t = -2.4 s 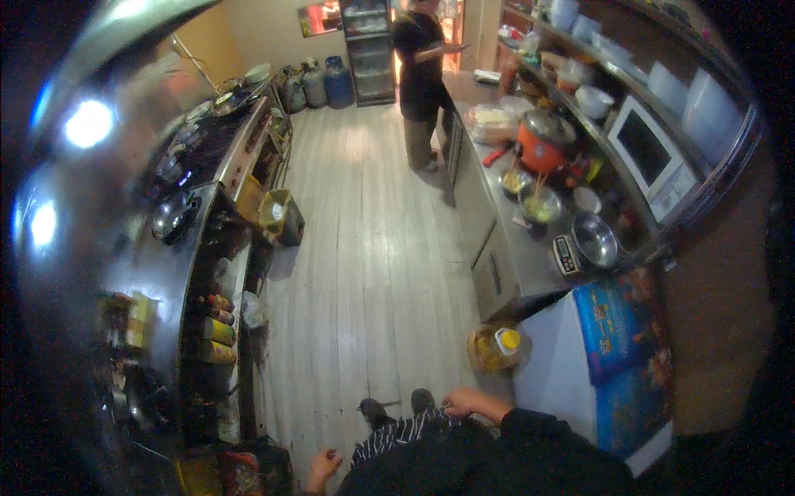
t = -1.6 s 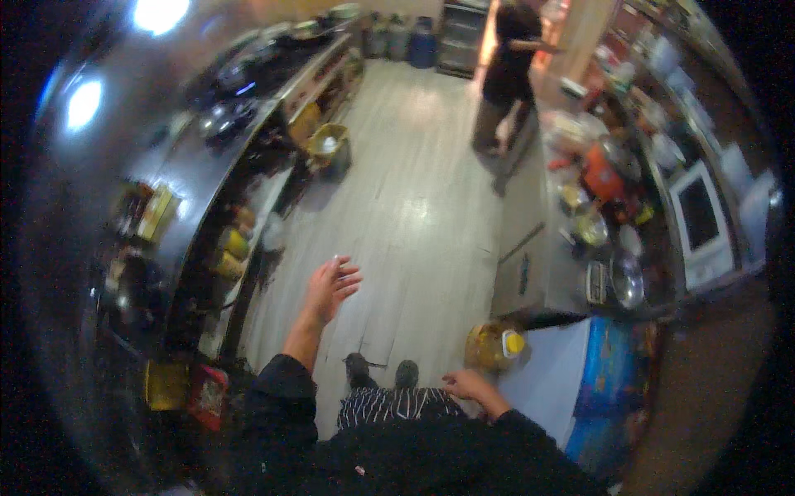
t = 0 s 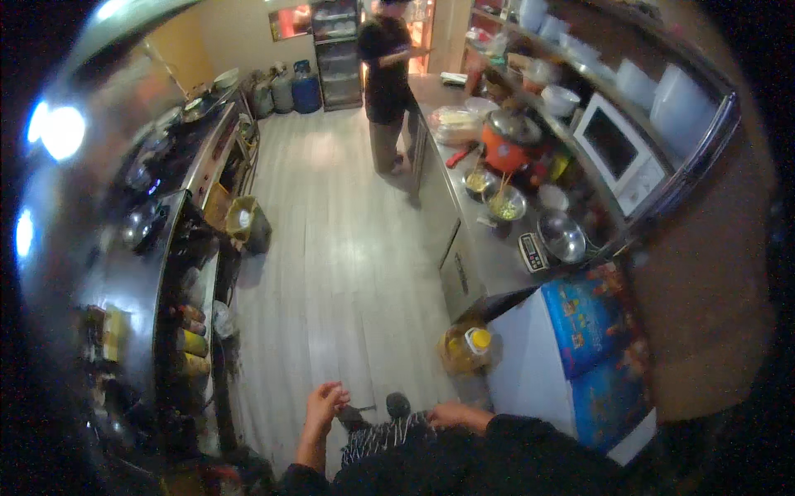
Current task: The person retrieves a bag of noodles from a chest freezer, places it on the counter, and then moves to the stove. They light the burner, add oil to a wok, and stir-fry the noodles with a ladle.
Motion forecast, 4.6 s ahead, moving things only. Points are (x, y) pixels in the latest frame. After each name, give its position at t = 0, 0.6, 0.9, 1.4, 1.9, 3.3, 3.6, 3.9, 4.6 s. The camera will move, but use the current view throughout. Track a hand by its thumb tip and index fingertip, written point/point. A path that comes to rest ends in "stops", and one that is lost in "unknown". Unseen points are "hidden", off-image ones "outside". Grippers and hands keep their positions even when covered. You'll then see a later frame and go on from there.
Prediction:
left hand: (338, 388)/(338, 384) (334, 388)/(333, 383) (292, 363)/(288, 354) (362, 399)/(360, 393) (387, 413)/(377, 394) (337, 406)/(339, 409) (352, 409)/(342, 400) (313, 422)/(310, 404) (218, 397)/(231, 377)
right hand: (428, 427)/(428, 421) (432, 420)/(428, 416) (428, 415)/(424, 409) (399, 399)/(397, 385) (355, 386)/(353, 368) (345, 384)/(338, 368) (303, 411)/(295, 391) (266, 434)/(257, 416) (218, 430)/(206, 399)

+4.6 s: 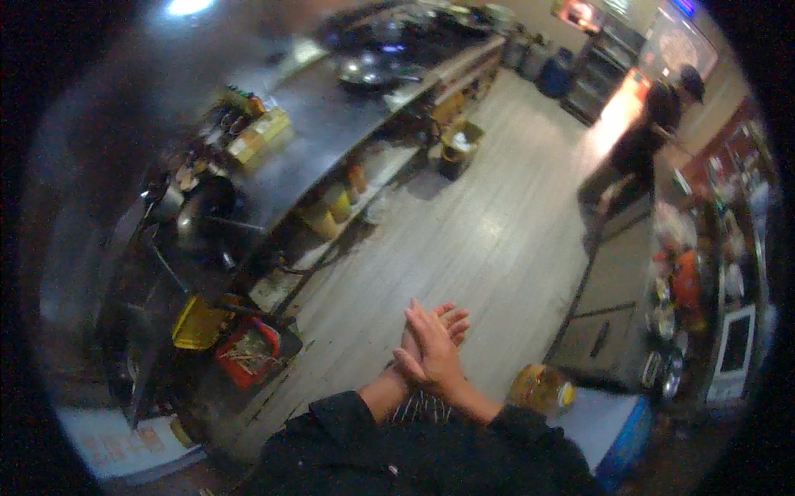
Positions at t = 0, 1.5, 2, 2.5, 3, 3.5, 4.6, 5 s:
chest freezer lid with blue printed top: (625, 449) (625, 449) (642, 468) (648, 462) outside outside stops
left hand: (412, 311)/(446, 304) (564, 410)/(557, 404) (572, 410)/(565, 405) (620, 417)/(623, 410) (680, 466)/(694, 464) unknown
right hand: (401, 351)/(413, 311) (584, 446)/(579, 437) outside outside outside outside outside outside

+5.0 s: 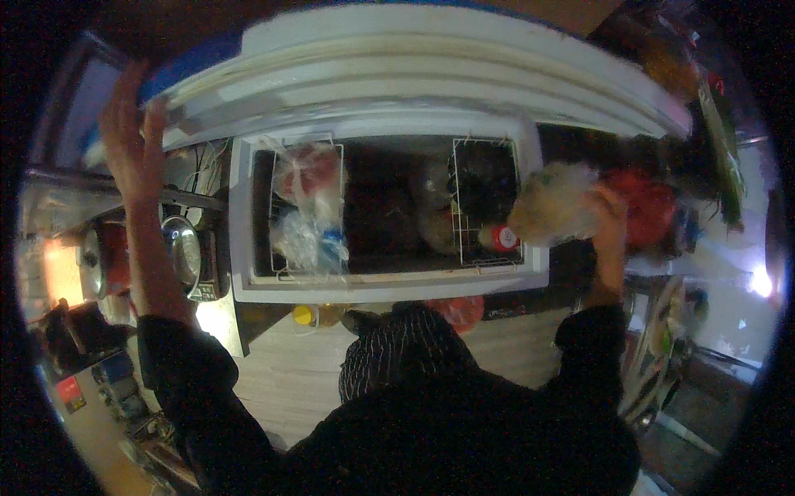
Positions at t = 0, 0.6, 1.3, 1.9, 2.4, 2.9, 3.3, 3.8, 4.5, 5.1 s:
chest freezer lid with blue printed top: (404, 68) (398, 64) (388, 62) (306, 69) (360, 59) (294, 75) (362, 59) (367, 66) (125, 252) (125, 252)
clear bag of pale noodles with greens: (553, 205) (480, 228) (473, 229) stops
black plastic bag: (484, 177) (484, 177) (485, 181) (484, 173) (487, 175) (484, 174) (487, 176) (495, 184) (371, 321) (229, 379)
left hand: (157, 99)/(140, 68) (155, 101)/(138, 68) (153, 103)/(139, 69) (166, 101)/(146, 68) (159, 102)/(143, 70) (167, 102)/(146, 68) (158, 99)/(142, 66) (166, 98)/(143, 66) (334, 313)/(329, 299) (263, 377)/(266, 363)
right hand: (585, 201)/(588, 191) (485, 254)/(487, 239) (483, 220)/(479, 212) (479, 207)/(483, 205) (496, 212)/(497, 200) (468, 203)/(468, 196) (505, 184)/(504, 194) (551, 184)/(553, 191) (466, 303)/(465, 284) (205, 393)/(213, 383)

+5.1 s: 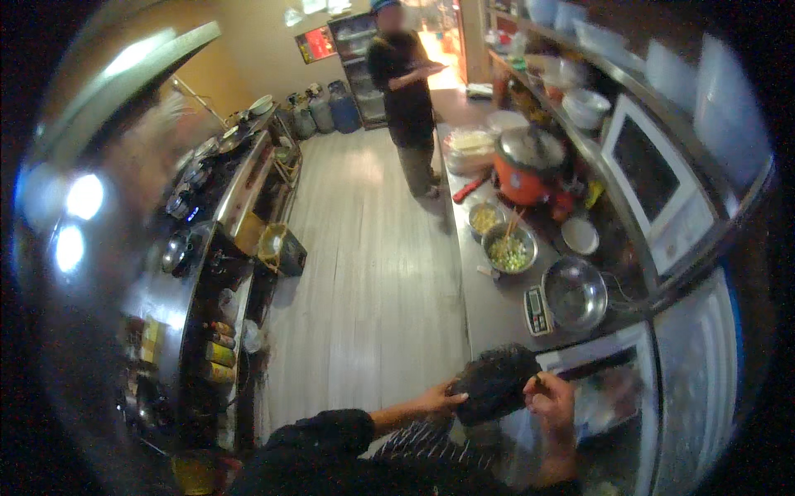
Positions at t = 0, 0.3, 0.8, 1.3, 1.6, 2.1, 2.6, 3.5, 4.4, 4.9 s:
black plastic bag: (497, 382) (496, 329) (500, 324) stops
clear bag of yellow noodles: hidden hidden hidden hidden outside outside outside outside (545, 483) (555, 475)
left hand: (470, 395)/(468, 385) (485, 364)/(478, 348) (472, 361)/(472, 352) (476, 406)/(474, 407) (517, 422)/(514, 420) (567, 432)/(565, 427) (556, 434)/(554, 430) (529, 463)/(531, 456) (533, 473)/(533, 467) (549, 466)/(536, 464)
right hand: (536, 396)/(532, 393) (527, 352)/(524, 345) (523, 406)/(535, 391) (511, 439)/(520, 433) (530, 475)/(534, 471) outside outside outside outside outside

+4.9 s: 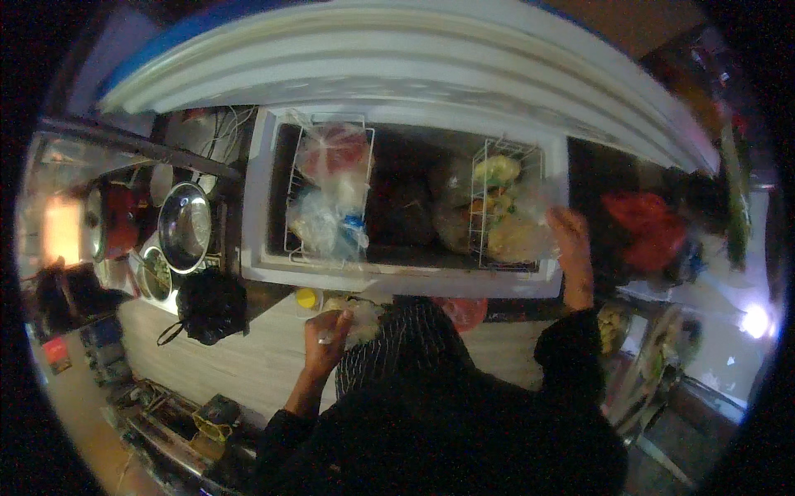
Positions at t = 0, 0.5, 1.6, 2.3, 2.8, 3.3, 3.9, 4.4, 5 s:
chest freezer lid with blue printed top: (416, 62) (416, 62) (416, 62) (416, 62) (416, 62) (416, 62) (391, 50) (327, 199) (302, 242)
clear bag of pale noodles with greens: (515, 229) (345, 291) (258, 369) (289, 336) (305, 330) (316, 332) (326, 315) (279, 339) (271, 338)
black plastic bag: (211, 305) (211, 305) (209, 311) (345, 284) (515, 199) (504, 203) hidden hidden hidden
clear bag of yellow noodles: (356, 319) (307, 342) (263, 419) (295, 377) (313, 372) (326, 375) (338, 362) (279, 391) (278, 391)
left hand: (348, 314)/(348, 322) (365, 343)/(339, 297) (277, 395)/(274, 385) (279, 373)/(278, 370) (290, 378)/(289, 372) (307, 374)/(305, 368) (331, 355)/(326, 350) (295, 369)/(292, 361) (291, 373)/(281, 349)
right hand: (547, 222)/(547, 216) (352, 358)/(362, 350) (210, 299)/(216, 286) (358, 288)/(382, 291) (527, 205)/(531, 199) (490, 225)/(492, 217) (581, 68)/(588, 39) (429, 285)/(450, 259) (300, 380)/(278, 353)

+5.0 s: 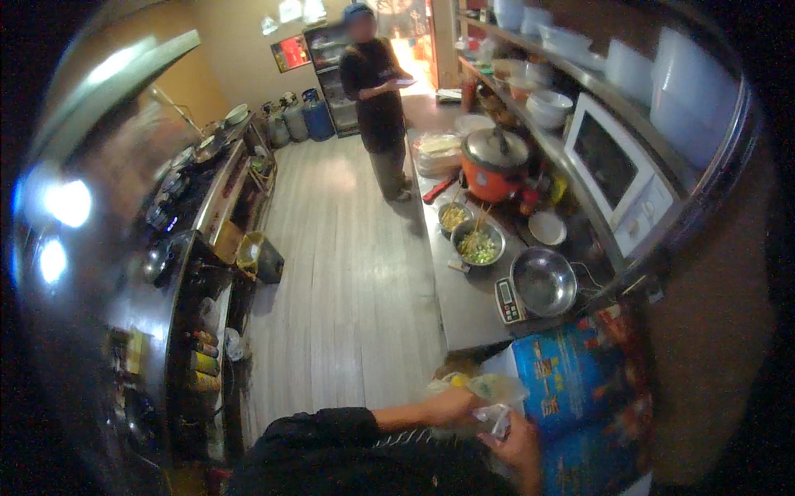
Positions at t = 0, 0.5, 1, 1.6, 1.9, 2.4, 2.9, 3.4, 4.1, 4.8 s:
clear bag of pale noodles with greens: (487, 389) (482, 394) (559, 393) (565, 371) stops
clear bag of yellow noodles: (457, 415) (513, 421) (592, 432) (588, 434) (594, 431) (595, 430) (587, 432) (593, 436) (599, 424) (593, 426)
left hand: (474, 420)/(492, 405) (498, 421)/(499, 410) (585, 388)/(586, 375) (584, 420)/(595, 411) (597, 440)/(612, 431) (599, 441)/(604, 434) (590, 421)/(590, 415) (599, 436)/(593, 430) (584, 434)/(579, 432) (556, 391)/(552, 399)
right hand: (485, 435)/(500, 409) (527, 435)/(531, 431) (601, 452)/(602, 450) (609, 442)/(610, 439) (606, 445)/(607, 440) (600, 450)/(605, 443) (588, 462)/(594, 451) (592, 455)/(597, 438) (601, 448)/(606, 439) (615, 464)/(613, 458)

